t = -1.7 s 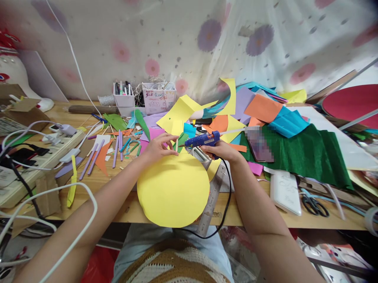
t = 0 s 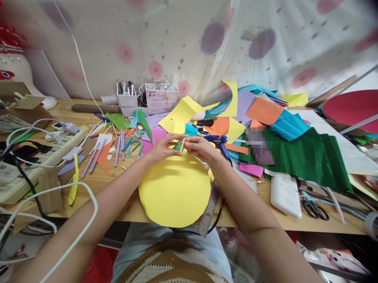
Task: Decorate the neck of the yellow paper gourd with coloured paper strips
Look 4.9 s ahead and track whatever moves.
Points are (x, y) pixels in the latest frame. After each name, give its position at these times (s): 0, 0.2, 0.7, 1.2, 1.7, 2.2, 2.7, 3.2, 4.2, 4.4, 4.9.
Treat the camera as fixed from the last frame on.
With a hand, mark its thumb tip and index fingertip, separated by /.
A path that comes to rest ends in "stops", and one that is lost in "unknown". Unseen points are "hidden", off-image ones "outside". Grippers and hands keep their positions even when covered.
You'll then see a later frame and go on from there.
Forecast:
small green paper piece: (179, 145) (179, 145) (183, 142) (188, 135) (185, 140) (185, 141) (187, 141) (188, 140) (187, 143) (188, 144) (185, 146)
short pale stick: (182, 145) (183, 144) (189, 138) (184, 142) (181, 144) (181, 145) (181, 146) (181, 145) (178, 148) (179, 149) hidden
left hand: (183, 154)/(187, 138) (185, 154)/(188, 137) (177, 146)/(175, 144) (181, 145)/(178, 143) (182, 147)/(183, 144) (183, 148)/(184, 145) (187, 152)/(183, 143) (187, 151)/(184, 144) (182, 147)/(181, 149) (184, 149)/(182, 149) (182, 152)/(182, 152)
right hand: (184, 144)/(184, 144) (185, 143)/(185, 144) (191, 137)/(191, 139) (185, 141)/(185, 142) (181, 144)/(183, 146) (180, 144)/(182, 146) (182, 143)/(183, 146) (180, 144)/(187, 142) (182, 143)/(187, 132) (181, 144)/(186, 133) (180, 144)/(184, 134)

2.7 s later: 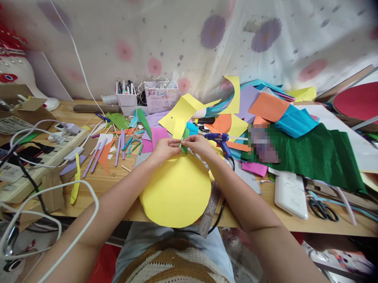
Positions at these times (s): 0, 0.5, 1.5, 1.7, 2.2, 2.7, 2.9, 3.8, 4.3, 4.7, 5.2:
small green paper piece: (185, 140) (185, 140) (185, 143) (185, 144) (183, 145) stops
left hand: (186, 151)/(183, 142) (187, 150)/(183, 143) (181, 147)/(180, 148) (183, 148)/(182, 148) (181, 151)/(181, 151) (181, 154)/(178, 151) (181, 153)/(181, 151) (178, 157)/(178, 152) (178, 158)/(176, 150) (180, 154)/(181, 150) (181, 154)/(181, 151)
right hand: (181, 142)/(183, 145) (180, 143)/(187, 141) (181, 142)/(186, 131) (180, 143)/(186, 132) (179, 143)/(184, 133) stops

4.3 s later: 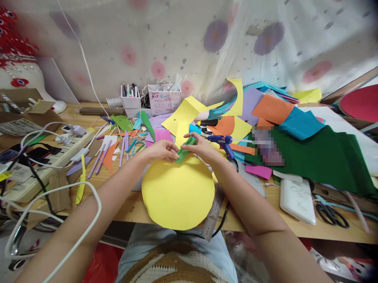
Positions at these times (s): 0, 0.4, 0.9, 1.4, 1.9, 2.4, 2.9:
small green paper piece: (185, 149) (186, 149) (186, 149) (171, 133) (167, 133) (172, 138) (171, 138)
left hand: (181, 159)/(179, 152) (183, 156)/(184, 152) (184, 156)/(184, 153) (172, 138)/(169, 137) (167, 138)/(165, 137) (170, 144)/(171, 142) (168, 143)/(170, 141)
right hand: (183, 147)/(185, 138) (182, 147)/(186, 137) (181, 147)/(186, 138) (218, 139)/(217, 136) (226, 156)/(233, 159) (219, 139)/(221, 140) (217, 142)/(220, 143)

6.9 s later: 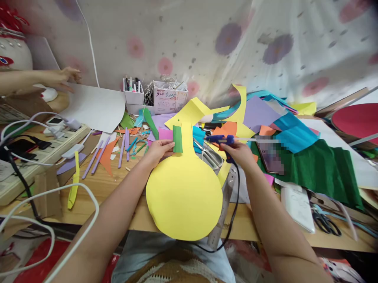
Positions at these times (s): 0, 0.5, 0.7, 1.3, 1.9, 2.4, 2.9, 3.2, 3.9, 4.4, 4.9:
blue hot glue gun: (222, 140) (204, 134) (204, 134) (203, 136) (202, 137) (201, 139) (199, 142) (198, 143) (229, 136) (227, 138) (225, 139)
small green paper piece: (178, 139) (179, 141) (178, 141) (180, 142) (180, 142) (180, 142) (180, 141) (180, 141) (171, 134) stops
left hand: (177, 144)/(178, 143) (178, 146)/(179, 140) (177, 145)/(178, 141) (178, 147)/(179, 144) (178, 147)/(180, 144) (178, 146)/(180, 144) (177, 146)/(179, 144) (177, 146)/(178, 144) (169, 139)/(170, 137) (169, 139)/(170, 137) (172, 139)/(172, 137)
right hand: (222, 143)/(223, 147) (202, 139)/(202, 146) (201, 140)/(200, 145) (199, 143)/(202, 147) (199, 142)/(202, 147) (197, 145)/(202, 150) (196, 148)/(202, 153) (195, 149)/(202, 155) (225, 138)/(222, 140) (223, 142)/(223, 145) (229, 141)/(231, 149)

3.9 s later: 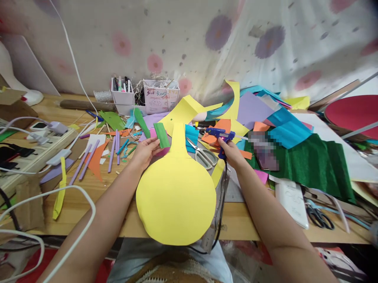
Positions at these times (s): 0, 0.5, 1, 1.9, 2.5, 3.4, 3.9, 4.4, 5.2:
small green paper piece: (162, 135) (162, 136) (162, 135) (174, 147) (173, 149) (170, 144) (167, 139) (174, 143) (174, 145)
silver scissors with pale handles: (202, 154) (202, 154) (202, 154) hidden hidden (203, 149) (196, 144) (190, 152) (190, 153)
left hand: (160, 141)/(162, 138) (160, 141)/(161, 139) (163, 140)/(163, 138) (174, 152)/(172, 147) (175, 149)/(172, 150) (171, 143)/(168, 143) (168, 141)/(165, 138) (175, 146)/(171, 143) (176, 146)/(173, 146)
right hand: (218, 137)/(215, 139) (217, 141)/(217, 144) (222, 140)/(225, 147) (168, 140)/(177, 136) (171, 143)/(176, 138) (203, 153)/(209, 155) (196, 154)/(200, 144) (189, 165)/(192, 153) (188, 163)/(195, 156)

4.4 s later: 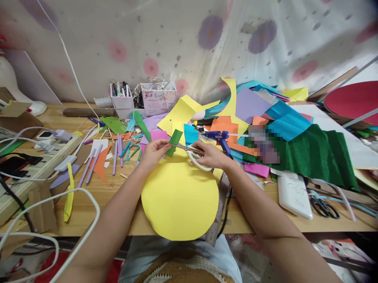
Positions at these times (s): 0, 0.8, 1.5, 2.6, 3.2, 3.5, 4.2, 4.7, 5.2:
small green paper piece: (174, 143) (174, 144) (167, 140) (167, 137) (168, 136) (169, 137) (170, 138) (170, 138) (172, 140)
silver scissors with pale handles: (190, 150) (189, 151) (193, 143) (187, 151) stops
left hand: (174, 145)/(171, 143) (176, 146)/(173, 146) (167, 139)/(162, 138) (167, 141)/(161, 138) (167, 141)/(160, 137) (168, 143)/(160, 137) (168, 144)/(159, 137) (168, 144)/(158, 139) (170, 145)/(157, 140)
right hand: (189, 163)/(192, 152) (188, 161)/(195, 154) (189, 153)/(194, 146) (183, 159)/(192, 157) (186, 159)/(194, 160) (186, 159)/(195, 160) (188, 160)/(195, 161) (188, 160)/(199, 159) (187, 163)/(197, 157)

